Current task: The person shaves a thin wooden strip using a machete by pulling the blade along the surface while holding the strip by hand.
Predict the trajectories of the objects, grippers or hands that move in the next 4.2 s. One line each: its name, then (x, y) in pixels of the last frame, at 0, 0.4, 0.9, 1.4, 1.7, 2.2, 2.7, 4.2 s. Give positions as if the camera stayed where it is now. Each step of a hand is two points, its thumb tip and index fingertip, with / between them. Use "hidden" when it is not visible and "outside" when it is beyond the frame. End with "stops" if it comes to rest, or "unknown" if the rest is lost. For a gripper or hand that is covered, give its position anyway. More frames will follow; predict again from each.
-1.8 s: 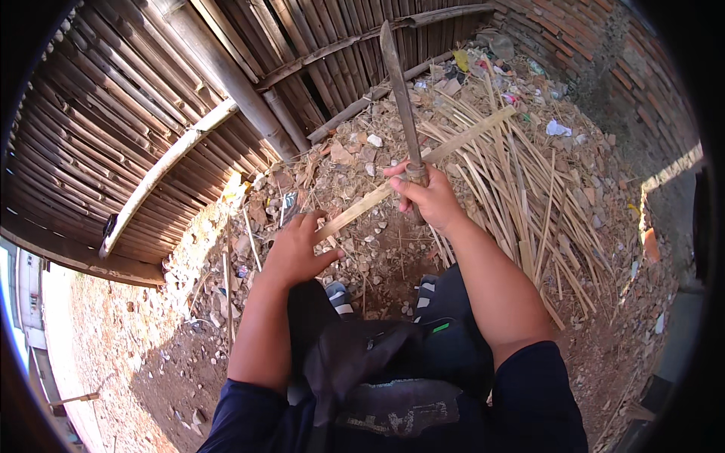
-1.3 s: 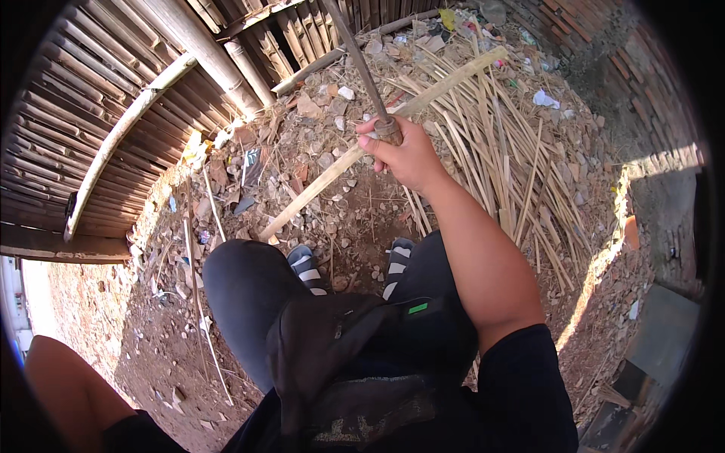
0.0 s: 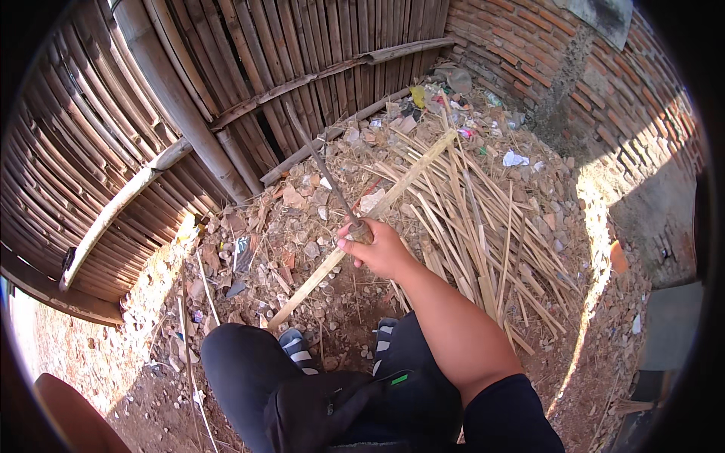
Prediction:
machete with dark blade: (334, 187) (352, 164) (348, 167) (321, 199) (344, 179) (301, 238) (322, 211) (318, 214)
long pale bamboo strip: (365, 224) (357, 229) (326, 222) (316, 222) (322, 232) (323, 238) (320, 228) (319, 224)
left hand: (312, 403)/(302, 383) (111, 401)/(82, 288) (290, 269)/(281, 263) (278, 266)/(270, 274) (284, 273)/(272, 279) (280, 274)/(268, 284) (283, 272)/(270, 284) (320, 290)/(303, 292)
right hand: (338, 244)/(341, 238) (339, 233)/(342, 226) (349, 235)/(353, 227) (359, 240)/(368, 228) (364, 235)/(370, 217) (358, 253)/(358, 234) (364, 242)/(367, 229) (370, 247)/(373, 233)

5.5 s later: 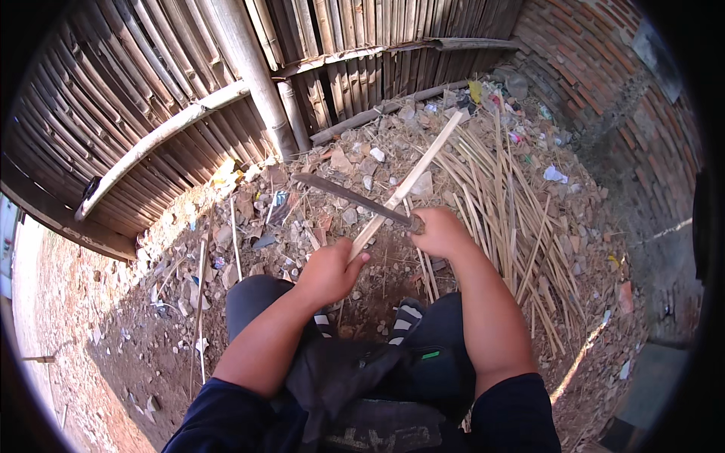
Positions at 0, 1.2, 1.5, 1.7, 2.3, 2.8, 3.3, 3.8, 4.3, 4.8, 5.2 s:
machete with dark blade: (365, 203) (364, 201) (352, 211) (435, 189) (376, 197) (371, 182) (345, 216) (357, 208) (376, 189) (373, 182) (387, 178)
long pale bamboo strip: (389, 207) (385, 205) (382, 200) (388, 203) (400, 207) (388, 192) (388, 199) (391, 198) (404, 200) (396, 195) (404, 200)
left hand: (364, 255)/(345, 258) (367, 255)/(348, 261) (366, 255)/(352, 261) (369, 255)/(353, 261) (365, 260)/(347, 260) (363, 254)/(346, 258) (361, 260)/(346, 261) (368, 259)/(352, 262) (370, 269)/(354, 260) (360, 263)/(349, 259) (362, 267)/(352, 262)
right hand: (412, 237)/(411, 223) (414, 230)/(417, 217) (407, 235)/(411, 219) (422, 212)/(427, 202) (414, 234)/(416, 219) (412, 225)/(415, 217) (408, 232)/(410, 220) (413, 230)/(418, 213) (413, 236)/(419, 225) (414, 230)/(418, 219) (429, 221)/(431, 209)

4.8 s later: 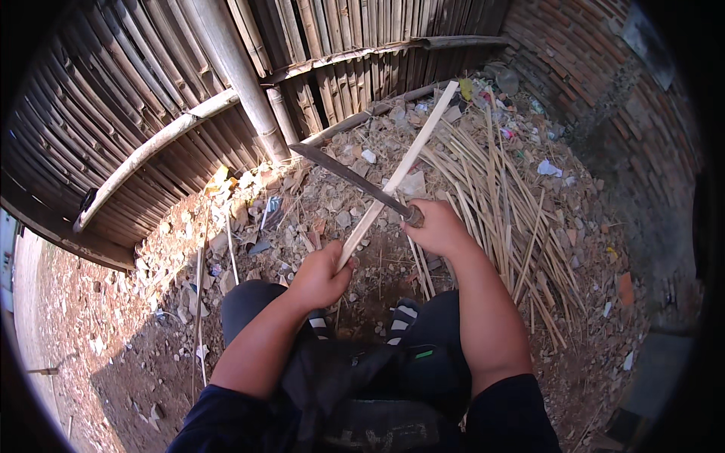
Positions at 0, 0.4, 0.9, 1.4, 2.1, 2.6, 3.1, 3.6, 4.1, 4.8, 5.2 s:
machete with dark blade: (362, 183) (377, 178) (364, 192) (368, 187) (398, 157) (353, 206) (406, 161) (401, 162) (376, 184) (383, 178) (380, 173)
long pale bamboo strip: (385, 195) (394, 200) (388, 200) (391, 186) (397, 185) (402, 197) (406, 204) (396, 198) (397, 198) (398, 203) (390, 196)
left hand: (352, 264)/(341, 261) (354, 268)/(345, 263) (351, 267)/(341, 262) (356, 253)/(345, 251) (359, 241)/(345, 242) (359, 248)/(347, 251) (368, 257)/(355, 263) (372, 263)/(358, 265) (376, 263)/(360, 265) (383, 266)/(365, 262) (381, 269)/(364, 262)
right hand: (405, 229)/(409, 218) (420, 220)/(422, 208) (411, 224)/(414, 214) (415, 227)/(416, 208) (421, 210)/(428, 197) (411, 220)/(416, 211) (428, 219)/(431, 209) (427, 213)/(433, 200) (416, 224)/(418, 215) (416, 223)/(418, 211) (416, 220)/(419, 208)

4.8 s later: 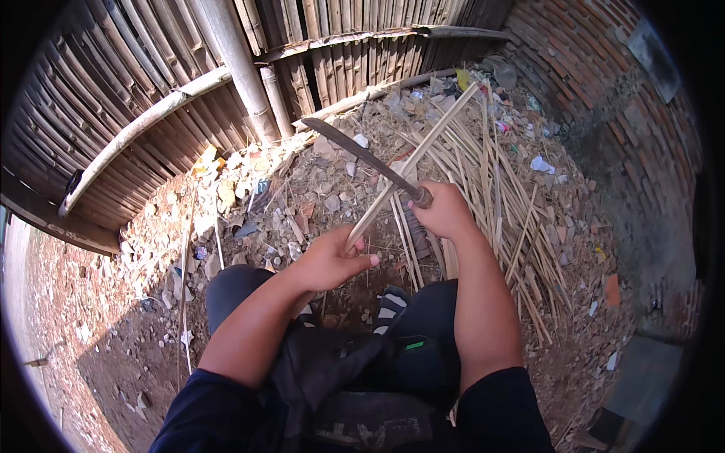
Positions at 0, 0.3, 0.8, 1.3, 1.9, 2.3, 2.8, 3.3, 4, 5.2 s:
machete with dark blade: (375, 163) (371, 158) (365, 160) (439, 139) (401, 141) (377, 148) (313, 197) (288, 237) (305, 206) (293, 232)
long pale bamboo strip: (390, 189) (382, 182) (378, 181) (390, 194) (387, 185) (379, 177) (324, 218) (331, 227) (319, 217) (327, 229)
left hand: (372, 253)/(353, 249) (369, 256)/(352, 249) (366, 254)/(350, 249) (363, 268)/(353, 260) (338, 241)/(333, 236) (325, 231)/(319, 222) (268, 303)/(257, 304) (271, 301)/(260, 300) (266, 295)/(257, 298) (281, 326)/(260, 308)
right hand: (407, 210)/(409, 198) (407, 207)/(410, 195) (405, 200)/(409, 188) (439, 182)/(448, 176) (420, 190)/(425, 180) (410, 201)/(414, 187) (360, 240)/(359, 224) (349, 246)/(354, 234) (362, 239)/(366, 223) (355, 248)/(353, 228)

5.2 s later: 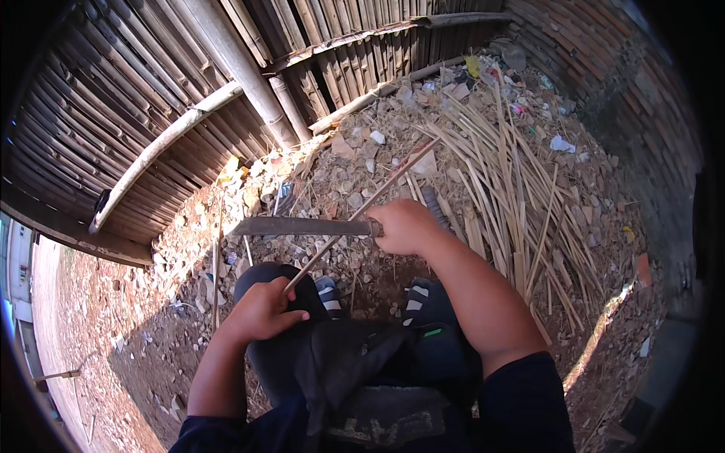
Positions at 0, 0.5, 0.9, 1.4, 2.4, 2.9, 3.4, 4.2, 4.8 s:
machete with dark blade: (317, 228) (355, 165) (371, 148) (392, 138) (344, 174) (332, 204) (366, 166) (332, 197) (365, 153)
long pale bamboo strip: (349, 222) (342, 201) (343, 204) (357, 206) (343, 188) (357, 201) (356, 196) (358, 193) (372, 205)
left hand: (306, 318)/(287, 301) (303, 312)/(286, 296) (304, 312)/(286, 296) (305, 309)/(286, 300) (274, 271)/(278, 295) (281, 281)/(281, 303) (278, 287)/(278, 305) (302, 280)/(306, 306) (321, 281)/(325, 306)
right hand: (378, 240)/(376, 221) (391, 213)/(393, 199) (401, 201)/(401, 191) (420, 191)/(424, 184) (392, 213)/(390, 197) (395, 218)/(393, 202) (413, 201)/(416, 192) (394, 217)/(394, 200) (414, 199)/(414, 184)

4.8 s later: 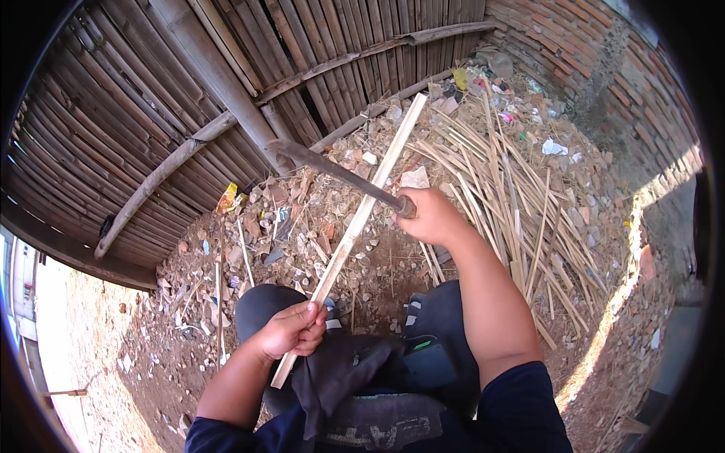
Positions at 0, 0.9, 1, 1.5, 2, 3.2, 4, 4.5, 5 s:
machete with dark blade: (349, 178) (356, 163) (352, 175) (412, 147) (436, 142) (342, 184) (339, 199) (346, 178) (370, 164)
long pale bamboo strip: (356, 226) (252, 167) (253, 172) (283, 223) (294, 250) (372, 187) (357, 208) (359, 195) (365, 194)
left hand: (311, 299)/(317, 323) (303, 189)/(318, 186) (299, 186)/(313, 182) (302, 282)/(303, 264) (240, 293)/(229, 265) (345, 230)/(329, 242) (333, 245)/(316, 255) (335, 236)/(319, 247) (336, 232)/(320, 243)
right hand: (398, 218)/(398, 203) (379, 233)/(379, 225) (379, 239)/(381, 228) (402, 221)/(402, 214) (422, 201)/(421, 192) (379, 222)/(385, 212) (388, 227)/(388, 213) (383, 225)/(384, 208) (400, 209)/(408, 195)

